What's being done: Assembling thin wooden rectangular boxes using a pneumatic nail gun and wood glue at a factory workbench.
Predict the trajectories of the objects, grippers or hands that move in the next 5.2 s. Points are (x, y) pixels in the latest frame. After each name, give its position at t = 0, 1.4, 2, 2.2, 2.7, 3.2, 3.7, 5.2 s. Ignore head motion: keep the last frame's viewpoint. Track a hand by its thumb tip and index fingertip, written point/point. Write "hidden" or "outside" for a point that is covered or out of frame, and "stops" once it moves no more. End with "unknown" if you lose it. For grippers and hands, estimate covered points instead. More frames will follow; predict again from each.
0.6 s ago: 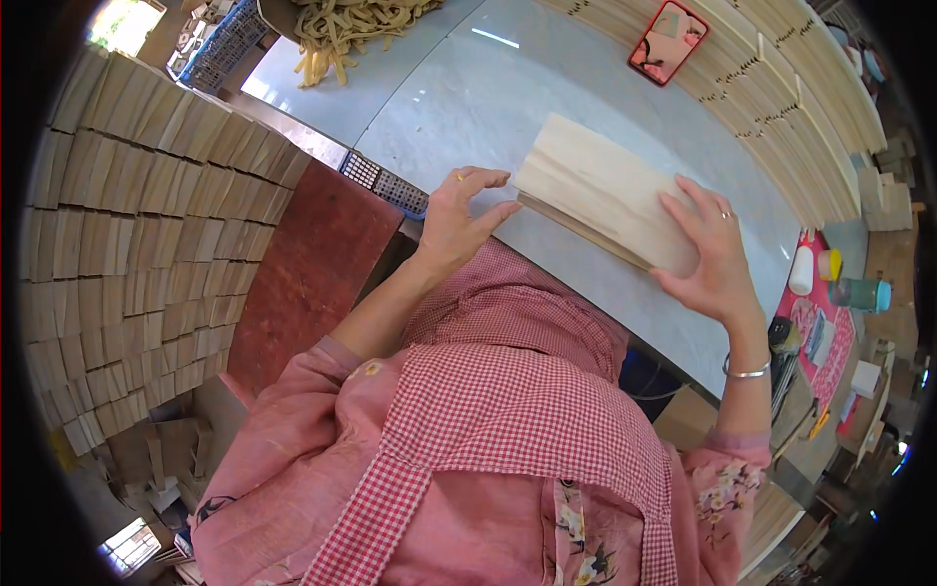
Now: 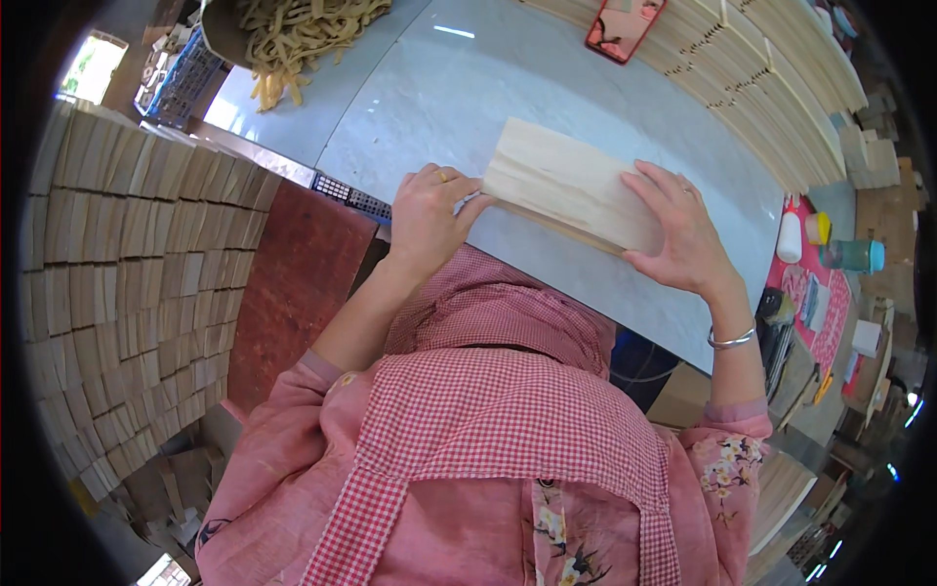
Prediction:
thin pale wooden box: (571, 188) (593, 201) (594, 199) (593, 200) (580, 194) (588, 200) (574, 197) (583, 190)
yellow and black pneumatic nail gun: (775, 318) (775, 318) (775, 318) (775, 318) (775, 318) (775, 318) (775, 318) (741, 317)
left hand: (482, 200)/(475, 186) (473, 196)/(464, 186) (456, 197)/(451, 188) (450, 197)/(444, 189) (444, 195)/(437, 186) (475, 204)/(474, 160) (622, 254)/(640, 204) (653, 256)/(661, 212)
right hand: (639, 251)/(628, 179) (678, 282)/(679, 277) (669, 277)/(671, 277) (670, 278)/(672, 277) (659, 258)/(659, 257) (679, 282)/(680, 277) (671, 284)/(672, 285) (729, 344)/(738, 333)

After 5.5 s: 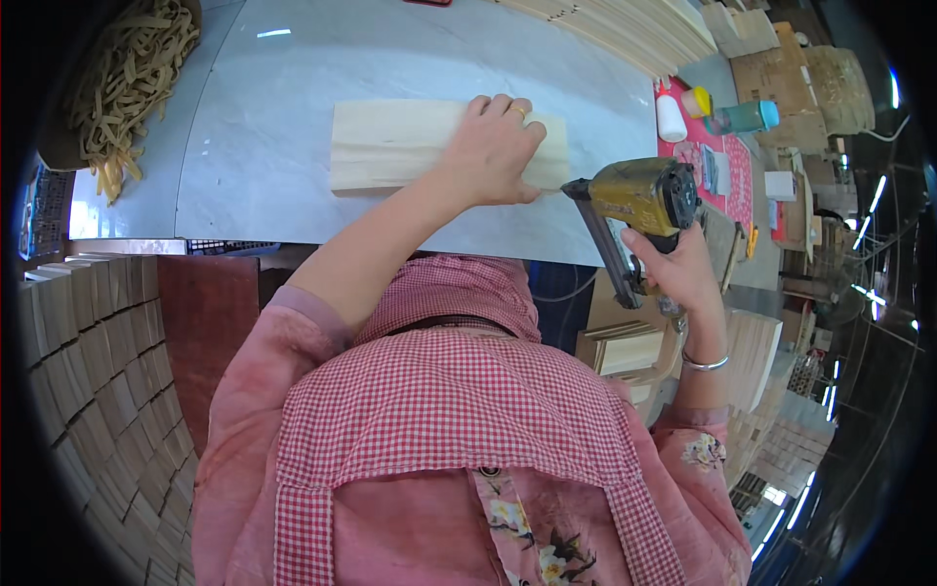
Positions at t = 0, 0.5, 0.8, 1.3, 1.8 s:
thin pale wooden box: (439, 146) (453, 147) (482, 148) (505, 147) (508, 145)
left hand: (531, 182)/(526, 137) (427, 185)/(428, 128) (407, 186)/(409, 142) (446, 184)/(446, 140) (427, 193)/(425, 148)
right hand: (631, 239)/(635, 230) (643, 247)/(648, 238) (633, 239)/(639, 226) (620, 231)/(624, 223) (604, 236)/(611, 229)

